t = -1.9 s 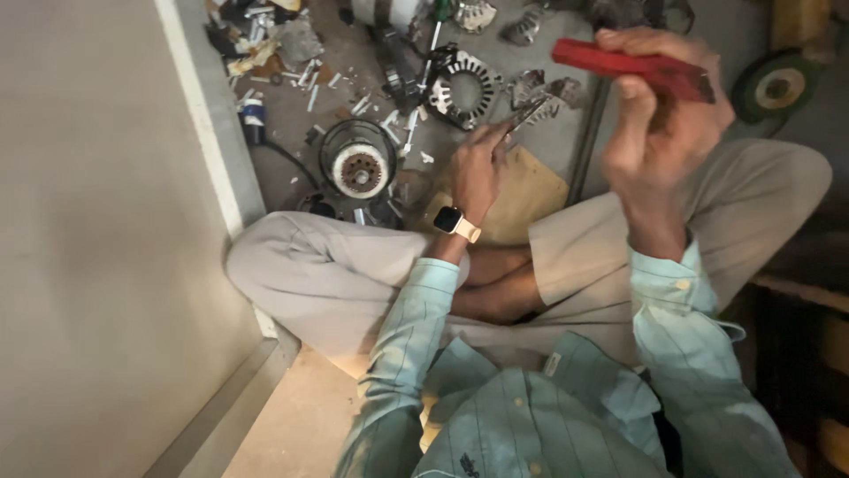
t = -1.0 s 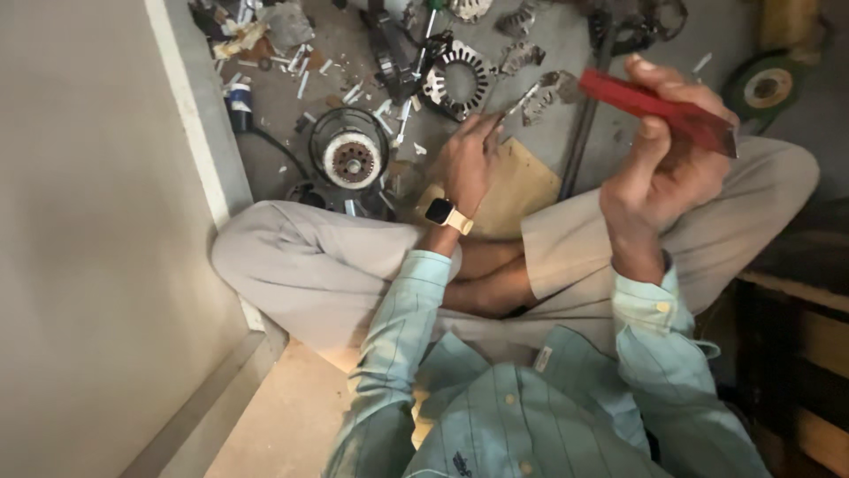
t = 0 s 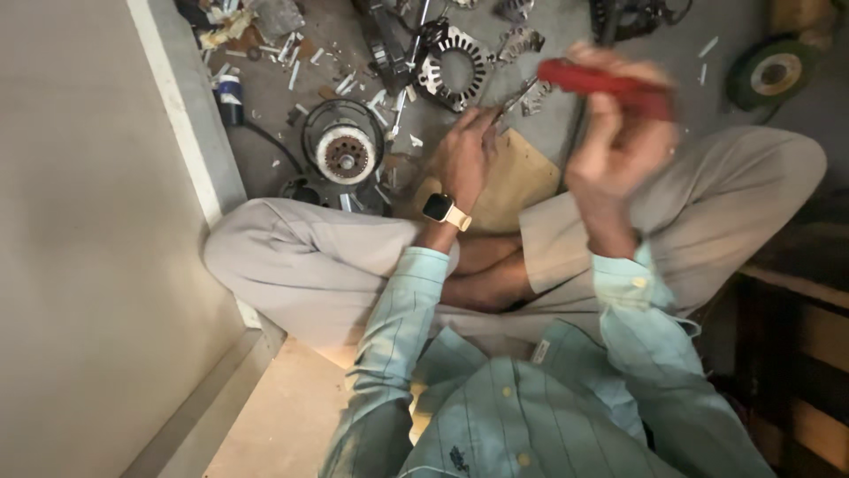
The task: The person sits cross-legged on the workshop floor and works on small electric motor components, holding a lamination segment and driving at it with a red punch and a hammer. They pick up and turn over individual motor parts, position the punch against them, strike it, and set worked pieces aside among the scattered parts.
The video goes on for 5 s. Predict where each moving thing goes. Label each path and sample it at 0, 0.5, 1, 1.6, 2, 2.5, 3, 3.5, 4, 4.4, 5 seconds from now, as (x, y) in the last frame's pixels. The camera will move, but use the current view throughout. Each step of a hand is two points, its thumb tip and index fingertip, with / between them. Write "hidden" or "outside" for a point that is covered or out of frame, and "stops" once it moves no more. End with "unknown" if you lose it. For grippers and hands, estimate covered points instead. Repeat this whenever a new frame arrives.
red chisel punch: (605, 86) (535, 95) (544, 86) (562, 104) (598, 110) (588, 109) (585, 107) (569, 102) (574, 84) (548, 95) (609, 101)
thin slotted lamination plate: (515, 100) (499, 119) (502, 104) (510, 107) (531, 105) (510, 115) (516, 94) (512, 98) (514, 96) (502, 103) (517, 98)
left hand: (488, 125)/(498, 106) (482, 134)/(494, 107) (482, 144)/(497, 114) (494, 130)/(504, 109) (515, 123)/(519, 107) (488, 131)/(497, 108) (490, 111)/(489, 101) (492, 112)/(491, 101) (491, 117)/(494, 103) (491, 110)/(491, 101) (493, 121)/(495, 107)
right hand: (592, 95)/(601, 77) (542, 87)/(547, 83) (539, 73)/(547, 69) (560, 103)/(559, 89) (591, 108)/(596, 94) (582, 108)/(584, 95) (577, 106)/(579, 94) (562, 102)/(567, 88) (570, 78)/(576, 65) (533, 96)/(548, 88) (594, 107)/(604, 78)

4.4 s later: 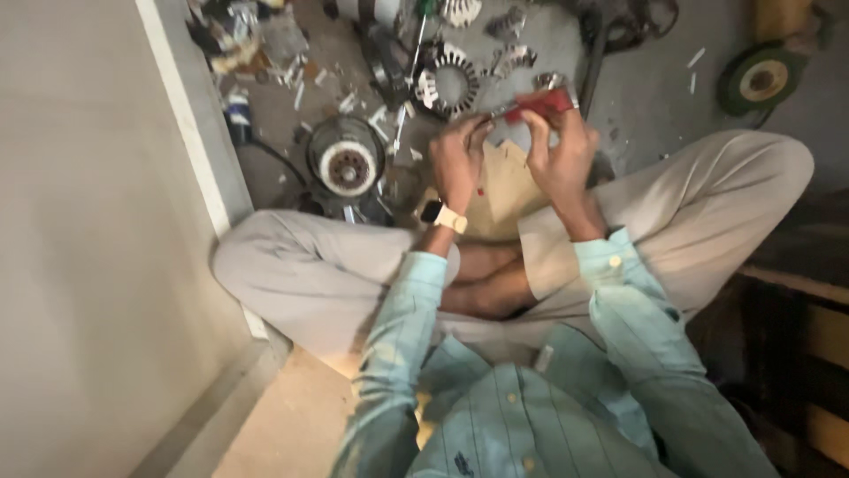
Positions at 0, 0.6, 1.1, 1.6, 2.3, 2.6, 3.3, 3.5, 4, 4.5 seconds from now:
red chisel punch: (540, 105) (596, 108) (591, 130) (553, 160) (532, 178) (530, 178) (532, 169) stops
thin slotted lamination plate: (497, 114) (512, 109) (514, 104) (504, 108) (505, 111) (505, 113) (507, 104) stops
right hand: (525, 106)/(540, 99) (582, 115)/(589, 87) (577, 132)/(580, 113) (553, 169)/(562, 148) (529, 179)/(543, 165) (526, 180)/(538, 168) (524, 173)/(535, 164) (528, 169)/(536, 159) stops

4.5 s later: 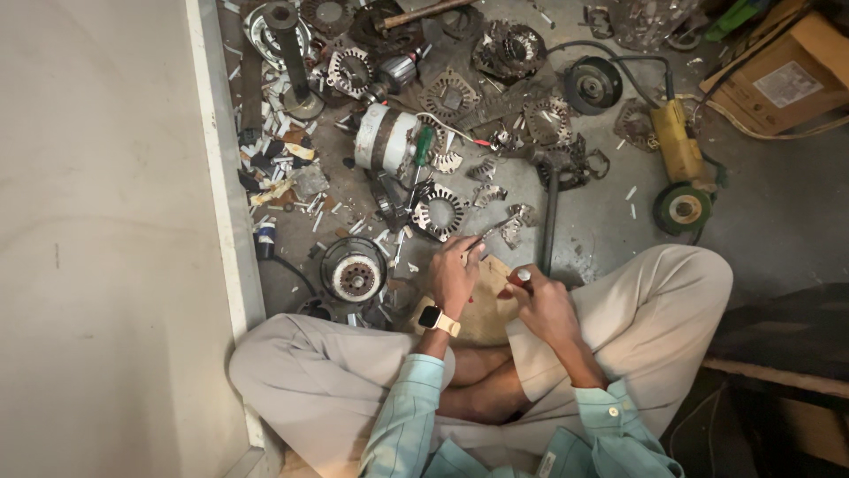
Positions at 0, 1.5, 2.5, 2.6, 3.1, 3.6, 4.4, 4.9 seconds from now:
red chisel punch: (513, 284) (516, 225) stops
left hand: (480, 246)/(476, 237) (479, 251)/(480, 241) (479, 251)/(480, 241) (479, 252)/(481, 242) (503, 241)/(502, 226) (498, 243)/(497, 228) (504, 240)/(502, 225) (506, 240)/(503, 228)
right hand: (510, 285)/(516, 279) (520, 225)/(520, 214) (510, 229)/(511, 219) (510, 228)/(511, 220) (515, 227)/(514, 216) (515, 227)/(513, 216) (607, 193)/(578, 191) (542, 206)/(554, 198)

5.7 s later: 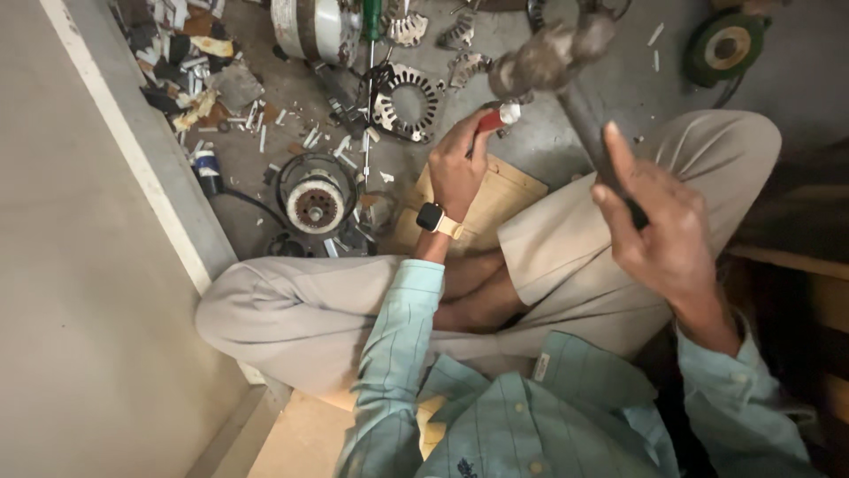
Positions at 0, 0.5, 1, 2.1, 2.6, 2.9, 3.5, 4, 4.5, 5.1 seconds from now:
red chisel punch: (495, 119) (488, 117) (491, 109) (441, 109) (411, 107) (373, 135) (376, 151) (367, 147) (370, 143) (380, 143)
ball-peen hammer: (592, 138) (603, 165) (650, 152) (568, 167) (567, 96) (585, 85) (550, 76) stops
dark stator lamination stack: (406, 102) (406, 102) (406, 102) (406, 102) (406, 102) (406, 102) (407, 89) (414, 92) (445, 113) (449, 150)
left hand: (488, 127)/(485, 108) (487, 126)/(482, 109) (484, 125)/(479, 108) (460, 116)/(452, 107) (443, 116)/(431, 103) (414, 136)/(398, 122) (415, 155)/(400, 145) (407, 152)/(393, 144) (410, 147)/(396, 139) (415, 150)/(411, 151)
right hand: (598, 186)/(612, 123) (610, 218)/(622, 154) (640, 202)/(663, 142) (562, 175)/(576, 130) (535, 41)/(536, 42) (533, 47)/(536, 58) (405, 143)/(406, 104) (407, 129)/(412, 107) (475, 125)/(476, 122) (485, 175)/(474, 143)

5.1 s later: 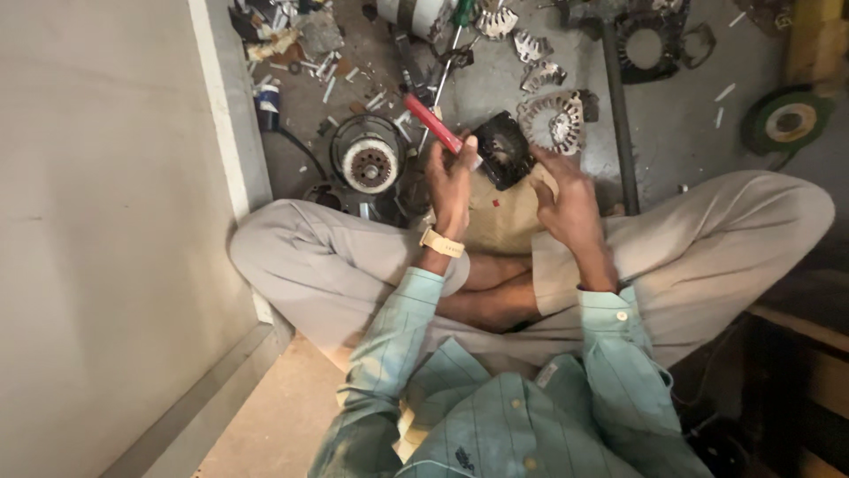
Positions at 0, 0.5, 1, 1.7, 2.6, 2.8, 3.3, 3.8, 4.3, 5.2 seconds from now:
red chisel punch: (438, 126) (446, 134) (475, 134) (493, 138) (482, 150) (485, 149) (472, 142) (467, 137) (470, 133) (487, 159)
dark stator lamination stack: (503, 150) (508, 150) (519, 158) (518, 161) (514, 167) (516, 167) (517, 171) (505, 176) (510, 176) (521, 187)
toothed lamination ring sheet: hidden hidden hidden hidden (558, 152) (556, 163) (556, 165) (529, 168) (555, 167) hidden
left hand: (470, 141)/(464, 141) (479, 148)/(473, 146) (513, 164)/(501, 160) (510, 163)/(495, 173) (487, 176)/(472, 185) (489, 175)/(474, 185) (489, 160)/(477, 172) (499, 157)/(486, 143) (505, 157)/(494, 144) (533, 185)/(510, 160)
right hand: (535, 181)/(534, 147) (501, 156)/(510, 142) (538, 169)/(536, 162) (546, 167)/(542, 161) (583, 144)/(581, 140) (567, 142)/(576, 122) (565, 154)/(566, 146) (543, 160)/(538, 151) (582, 147)/(573, 148) (548, 178)/(548, 174)

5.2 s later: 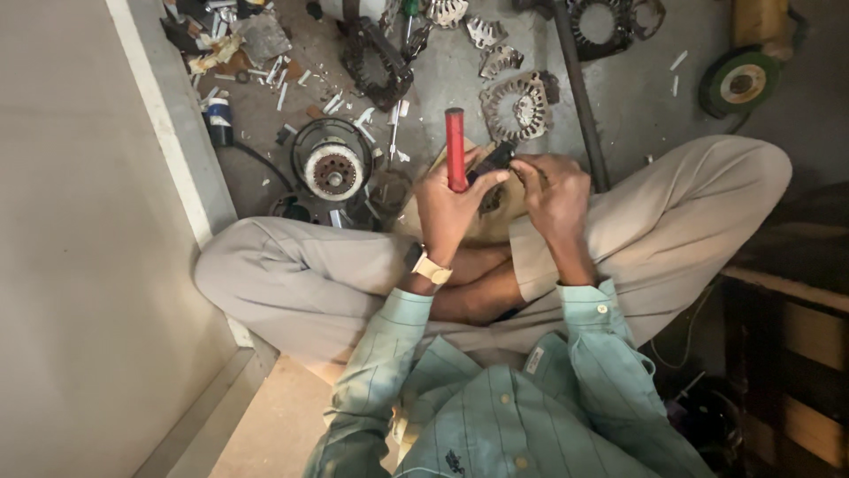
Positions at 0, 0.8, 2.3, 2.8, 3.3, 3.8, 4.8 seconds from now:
red chisel punch: (456, 150) (437, 129) (463, 127) (569, 73) (547, 99) (539, 101) (545, 117)
dark stator lamination stack: (494, 175) (474, 139) (476, 135) (474, 132) (491, 135) stops
left hand: (505, 172)/(480, 149) (474, 157)/(455, 134) (482, 156)/(469, 158) (484, 153)/(456, 129) (494, 151)/(485, 133) (501, 151)/(489, 138) (502, 155)/(492, 142)
right hand: (519, 163)/(519, 159) (491, 144)/(491, 132) (480, 126)/(490, 107) (583, 82)/(588, 76) (538, 90)/(574, 78) (531, 96)/(544, 86) (529, 102)/(551, 92)

